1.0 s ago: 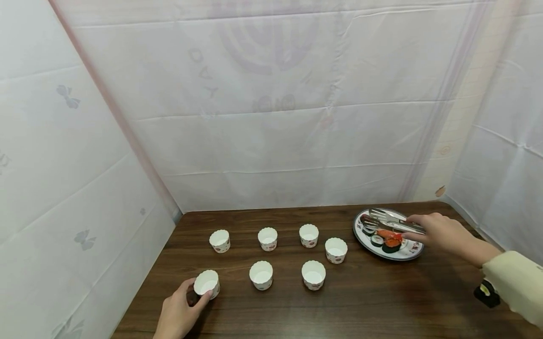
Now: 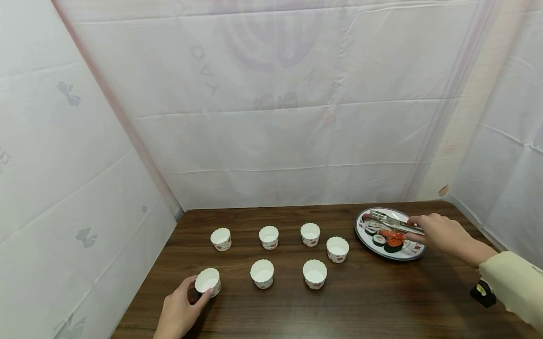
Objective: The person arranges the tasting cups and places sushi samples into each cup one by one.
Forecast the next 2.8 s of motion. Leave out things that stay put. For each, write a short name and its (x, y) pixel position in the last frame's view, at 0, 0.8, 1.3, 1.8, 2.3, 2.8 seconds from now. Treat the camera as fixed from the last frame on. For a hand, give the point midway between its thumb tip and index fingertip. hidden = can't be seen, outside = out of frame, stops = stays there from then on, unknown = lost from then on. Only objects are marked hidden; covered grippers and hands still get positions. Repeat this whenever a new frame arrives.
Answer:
metal tongs: (395, 223) (395, 224) (396, 218) (389, 211) (368, 209) (340, 211)
round sushi roll with green center: (372, 224) (371, 224) (372, 216) (365, 210) (344, 209) (318, 212)
right hand: (400, 234) (400, 232) (401, 225) (393, 216) (371, 212) (344, 215)

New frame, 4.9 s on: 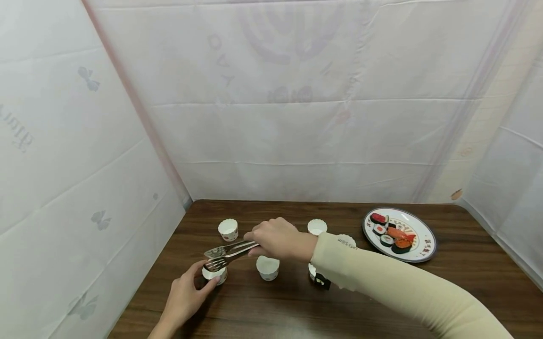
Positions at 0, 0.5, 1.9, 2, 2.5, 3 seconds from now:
metal tongs: (234, 251) (234, 253) (245, 247) (247, 245) (262, 237) (278, 231)
round sushi roll with green center: (215, 259) (214, 261) (217, 271) stops
right hand: (246, 252) (242, 253) (250, 247) (252, 245) (266, 237) (282, 232)

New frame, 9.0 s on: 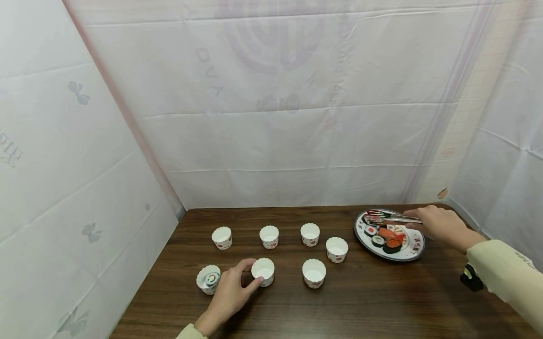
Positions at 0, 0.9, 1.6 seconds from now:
metal tongs: (395, 218) (396, 211) (390, 205)
red-topped seaweed sushi: (372, 217) (371, 211) (364, 206)
right hand: (399, 222) (403, 214) (398, 207)

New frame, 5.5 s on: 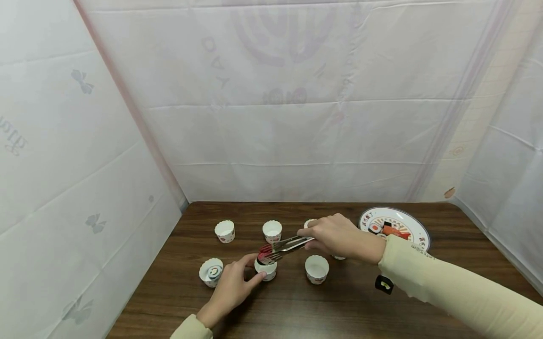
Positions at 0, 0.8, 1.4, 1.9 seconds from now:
metal tongs: (287, 246) (288, 244) (291, 243) (302, 237)
right hand: (295, 244) (294, 242) (298, 242) (309, 236)

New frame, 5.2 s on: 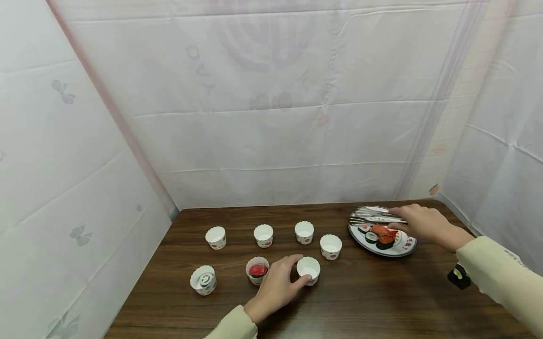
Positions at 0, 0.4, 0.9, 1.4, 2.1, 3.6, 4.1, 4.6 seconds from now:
sushi roll with orange center: (364, 228) (364, 228) (364, 228) (363, 225) (364, 224) (360, 212) (359, 207) (355, 212)

